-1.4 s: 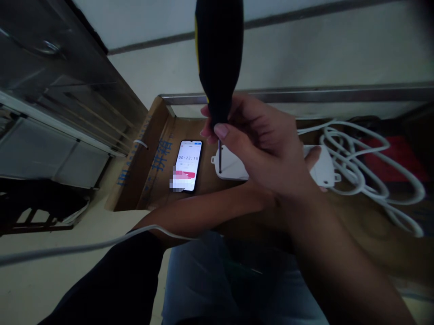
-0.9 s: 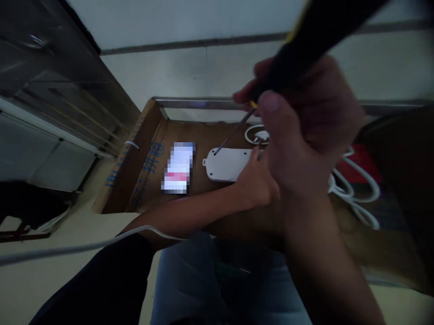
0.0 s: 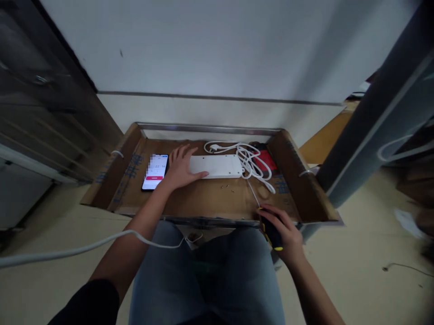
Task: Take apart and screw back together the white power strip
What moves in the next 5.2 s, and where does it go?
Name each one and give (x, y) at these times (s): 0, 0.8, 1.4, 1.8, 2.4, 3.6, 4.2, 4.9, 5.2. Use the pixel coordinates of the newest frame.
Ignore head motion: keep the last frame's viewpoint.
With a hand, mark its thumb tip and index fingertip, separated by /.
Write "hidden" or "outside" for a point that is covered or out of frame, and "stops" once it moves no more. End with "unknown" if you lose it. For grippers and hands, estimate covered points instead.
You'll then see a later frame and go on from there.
black and yellow screwdriver: (265, 222) (258, 197) stops
white power strip base with cord: (212, 166) (211, 166) (211, 160) (208, 162) (211, 175) (210, 178) (208, 176) (214, 170) (216, 168)
white power strip cover with blue sockets: hidden hidden hidden (207, 155) (210, 166) (209, 167) (207, 163) (211, 152) (215, 144)
left hand: (207, 172)/(198, 148) (198, 179)/(185, 154) (201, 172)/(187, 145) (194, 166)/(185, 156) (200, 179)/(189, 158) (199, 179)/(189, 158) (201, 180)/(184, 154) (184, 155)/(185, 149) (190, 153)/(194, 152)
right hand: (264, 222)/(256, 211) (252, 184)/(243, 173) (229, 170)/(225, 149) (229, 164)/(226, 154) (226, 177)/(217, 158) (218, 181)/(213, 158) (218, 176)/(213, 155) (225, 164)/(221, 149) (229, 156)/(223, 144)

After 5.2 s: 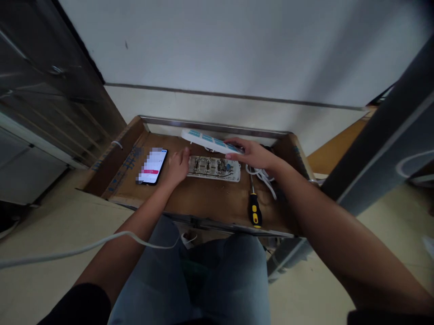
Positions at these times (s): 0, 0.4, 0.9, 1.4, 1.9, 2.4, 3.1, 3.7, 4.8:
white power strip base with cord: (212, 168) (213, 168) (215, 160) (216, 155) (212, 170) (212, 174) (212, 179) stops
white power strip cover with blue sockets: (213, 143) (213, 144) (214, 142) (214, 141) (211, 149) (213, 153) (214, 157) stops
left hand: (187, 150)/(193, 150) (198, 180)/(196, 152) (198, 162)/(196, 148) (198, 157)/(198, 150) (196, 183)/(193, 158) (196, 177)/(189, 157) (193, 149)/(191, 153) (191, 148)/(191, 152) (193, 142)/(193, 150)
right hand: (225, 157)/(222, 144) (225, 158)/(222, 145) (225, 156)/(222, 144) (226, 153)/(222, 143) (225, 159)/(217, 151) (225, 160)/(218, 157) (229, 146)/(229, 152) (227, 150)/(230, 155) (257, 217)/(263, 214)

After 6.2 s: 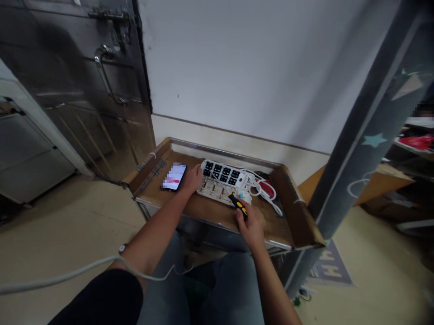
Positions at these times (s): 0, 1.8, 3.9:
black and yellow screwdriver: (235, 201) (255, 209) (253, 200)
right hand: (234, 211)/(237, 201) (266, 207)/(266, 202) (264, 206)/(262, 200)

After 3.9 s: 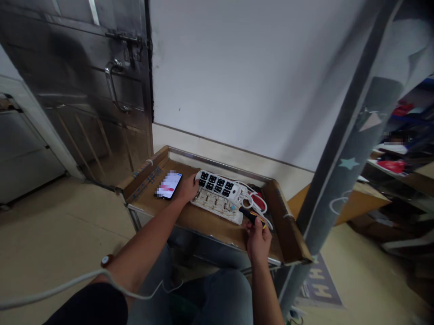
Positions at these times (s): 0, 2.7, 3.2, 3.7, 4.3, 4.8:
black and yellow screwdriver: (245, 212) (263, 223) (272, 240) (286, 265) (277, 249) (277, 249)
right hand: (256, 218)/(254, 213) (277, 223)/(278, 220) (287, 240)/(288, 234) (309, 286)/(306, 275) (287, 255)/(292, 251) unknown

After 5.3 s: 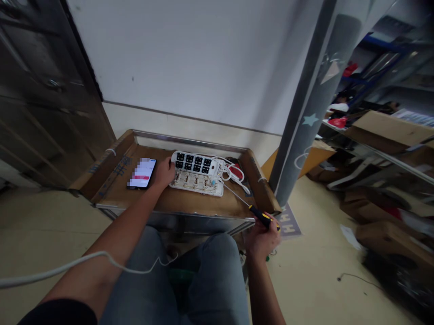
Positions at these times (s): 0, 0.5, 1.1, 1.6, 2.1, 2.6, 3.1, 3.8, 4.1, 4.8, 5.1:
black and yellow screwdriver: (254, 210) (237, 204) stops
white power strip cover with blue sockets: (197, 164) (197, 164) (198, 165) (197, 166) (196, 168) (196, 173) (195, 176) stops
right hand: (260, 215)/(265, 210) (237, 218)/(238, 208) (215, 170)/(218, 160) (204, 171)/(204, 167) (204, 172)/(203, 166) (205, 178)/(205, 167) (203, 182)/(204, 172) unknown

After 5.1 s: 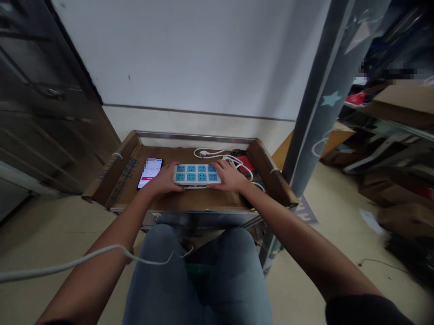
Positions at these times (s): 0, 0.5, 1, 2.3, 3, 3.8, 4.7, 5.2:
white power strip base with cord: (201, 186) (198, 182) (199, 183) (200, 185) (201, 185) (202, 181) (200, 168) (202, 176)
left hand: (182, 190)/(181, 164) (176, 187)/(178, 161) (178, 186)/(180, 165) (178, 187)/(181, 164) (182, 186)/(182, 164) (188, 184)/(182, 165) (181, 157)/(179, 163) (185, 169)/(180, 170)
right hand: (211, 180)/(209, 167) (208, 176)/(206, 164) (211, 178)/(209, 166) (222, 185)/(225, 166) (222, 191)/(223, 169) (223, 184)/(221, 174) (219, 167)/(217, 161) (218, 172)/(217, 166)

